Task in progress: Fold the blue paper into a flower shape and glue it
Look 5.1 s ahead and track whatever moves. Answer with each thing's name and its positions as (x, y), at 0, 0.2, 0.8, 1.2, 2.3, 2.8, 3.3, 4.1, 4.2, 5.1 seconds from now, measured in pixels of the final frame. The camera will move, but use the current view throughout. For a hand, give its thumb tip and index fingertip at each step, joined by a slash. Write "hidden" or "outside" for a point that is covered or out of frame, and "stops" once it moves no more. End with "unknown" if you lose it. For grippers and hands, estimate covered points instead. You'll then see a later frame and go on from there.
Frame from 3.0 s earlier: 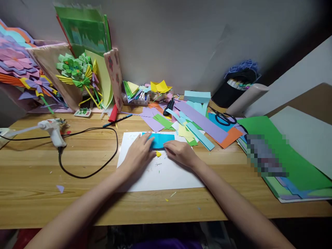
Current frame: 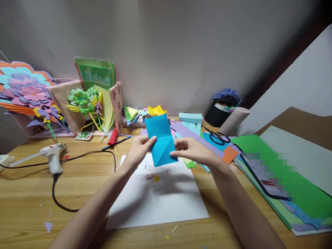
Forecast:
blue origami paper: (161, 140) (166, 151) (165, 149) (163, 157) (170, 171) (169, 170) (169, 167) (172, 170) (172, 169) (172, 162)
left hand: (160, 137)/(158, 144) (166, 145)/(162, 154) (162, 144)/(159, 142) (169, 150)/(161, 149) (159, 166)/(162, 160) (161, 186)/(170, 177) (159, 180)/(168, 172) (159, 176)/(163, 176) (162, 185)/(166, 181) (164, 170)/(163, 174)
right hand: (170, 152)/(173, 152) (171, 140)/(175, 145) (173, 137)/(177, 132) (165, 140)/(170, 150) (179, 157)/(179, 150) (184, 161)/(178, 153) (185, 177)/(181, 179) (191, 177)/(183, 181) (189, 185)/(182, 182) (228, 155)/(238, 151)

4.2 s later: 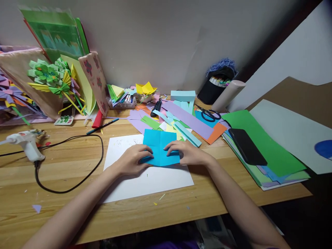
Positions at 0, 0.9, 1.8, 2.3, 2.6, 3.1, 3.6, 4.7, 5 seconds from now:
blue origami paper: (160, 148) (160, 141) (160, 141) (160, 141) (160, 141) (159, 141) (160, 142) (165, 130) (158, 150)
left hand: (150, 163)/(154, 159) (152, 149)/(151, 153) (152, 147)/(149, 150) (153, 148)/(154, 144) (156, 163)/(165, 151) (156, 166)/(163, 152) (144, 168)/(151, 156) (154, 130)/(154, 132) (148, 137)/(148, 131)
right hand: (176, 161)/(169, 159) (216, 131)/(225, 126) (170, 146)/(171, 147) (171, 146)/(170, 146) (170, 147)/(169, 145) (165, 165)/(160, 151) (164, 163)/(158, 153) (176, 125)/(176, 124) (163, 133)/(168, 135)

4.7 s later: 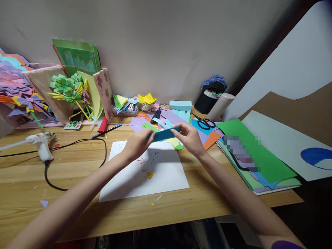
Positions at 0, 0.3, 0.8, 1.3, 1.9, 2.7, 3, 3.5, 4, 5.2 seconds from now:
blue origami paper: (162, 135) (156, 153) (153, 157) (153, 158) (153, 157) (153, 158) (153, 158) (154, 158) (149, 155) (150, 159)
left hand: (153, 134)/(153, 137) (148, 141)/(148, 136) (151, 156)/(153, 147) (151, 157)/(152, 148) (151, 157)/(152, 147) (151, 157)/(152, 146) (152, 157)/(153, 147) (151, 157)/(153, 146) (144, 151)/(136, 140) (144, 156)/(153, 148)
right hand: (172, 131)/(172, 130) (161, 137)/(165, 140) (162, 149)/(157, 145) (162, 153)/(155, 150) (161, 153)/(155, 151) (161, 154)/(156, 151) (160, 156)/(156, 154) (167, 165)/(164, 160) (157, 158)/(151, 151) (156, 158)/(151, 152)

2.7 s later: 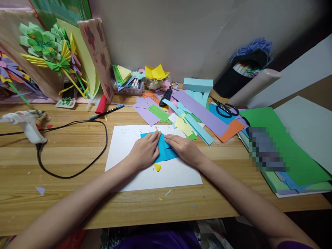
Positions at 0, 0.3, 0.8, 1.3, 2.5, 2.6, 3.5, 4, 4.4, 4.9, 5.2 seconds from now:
blue origami paper: (161, 147) (161, 147) (162, 147) (156, 144) (158, 148) (158, 149) (159, 148) (155, 148) (155, 149) (160, 146) (161, 133)
left hand: (159, 147)/(160, 133) (159, 147)/(162, 134) (159, 146)/(161, 134) (150, 139)/(141, 125) (151, 145)/(161, 136) (151, 146)/(162, 137) (159, 164)/(161, 138) (150, 173)/(152, 143) (145, 163)/(145, 152) (156, 141)/(153, 140) (152, 139)/(158, 138)
right hand: (171, 144)/(164, 140) (170, 147)/(164, 143) (178, 157)/(174, 151) (167, 149)/(159, 140) (165, 148)/(159, 141) (165, 148)/(159, 140) (166, 144)/(159, 137) (159, 140)/(155, 131) (157, 144)/(156, 132) (166, 138)/(166, 136) (174, 141)/(170, 143)

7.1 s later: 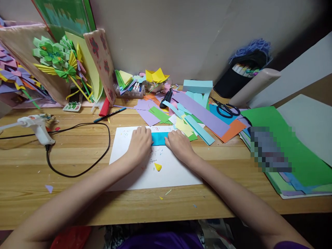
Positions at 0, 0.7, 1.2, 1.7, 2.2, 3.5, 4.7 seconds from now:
blue origami paper: (159, 139) (159, 138) (157, 139) (158, 137) (163, 145) (158, 157) (158, 161)
left hand: (151, 138)/(150, 137) (160, 157)/(160, 136) (150, 160)/(150, 140) (155, 141)/(158, 138) (165, 137)/(156, 144) (161, 148)/(161, 150) (166, 153)/(160, 157)
right hand: (166, 137)/(168, 140) (167, 138)/(170, 138) (171, 148)/(161, 139) (165, 140)/(162, 140) (171, 132)/(170, 136) (165, 147)/(163, 149) (162, 145)/(165, 150)

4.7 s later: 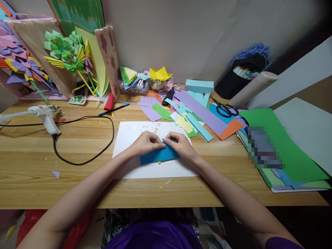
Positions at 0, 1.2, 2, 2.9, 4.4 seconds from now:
blue origami paper: (160, 153) (162, 152) (163, 156) (163, 161) (164, 151)
right hand: (163, 139)/(166, 144) (170, 140)/(171, 146) (170, 142)/(174, 149) (168, 152)/(169, 152) (169, 141)/(169, 143)

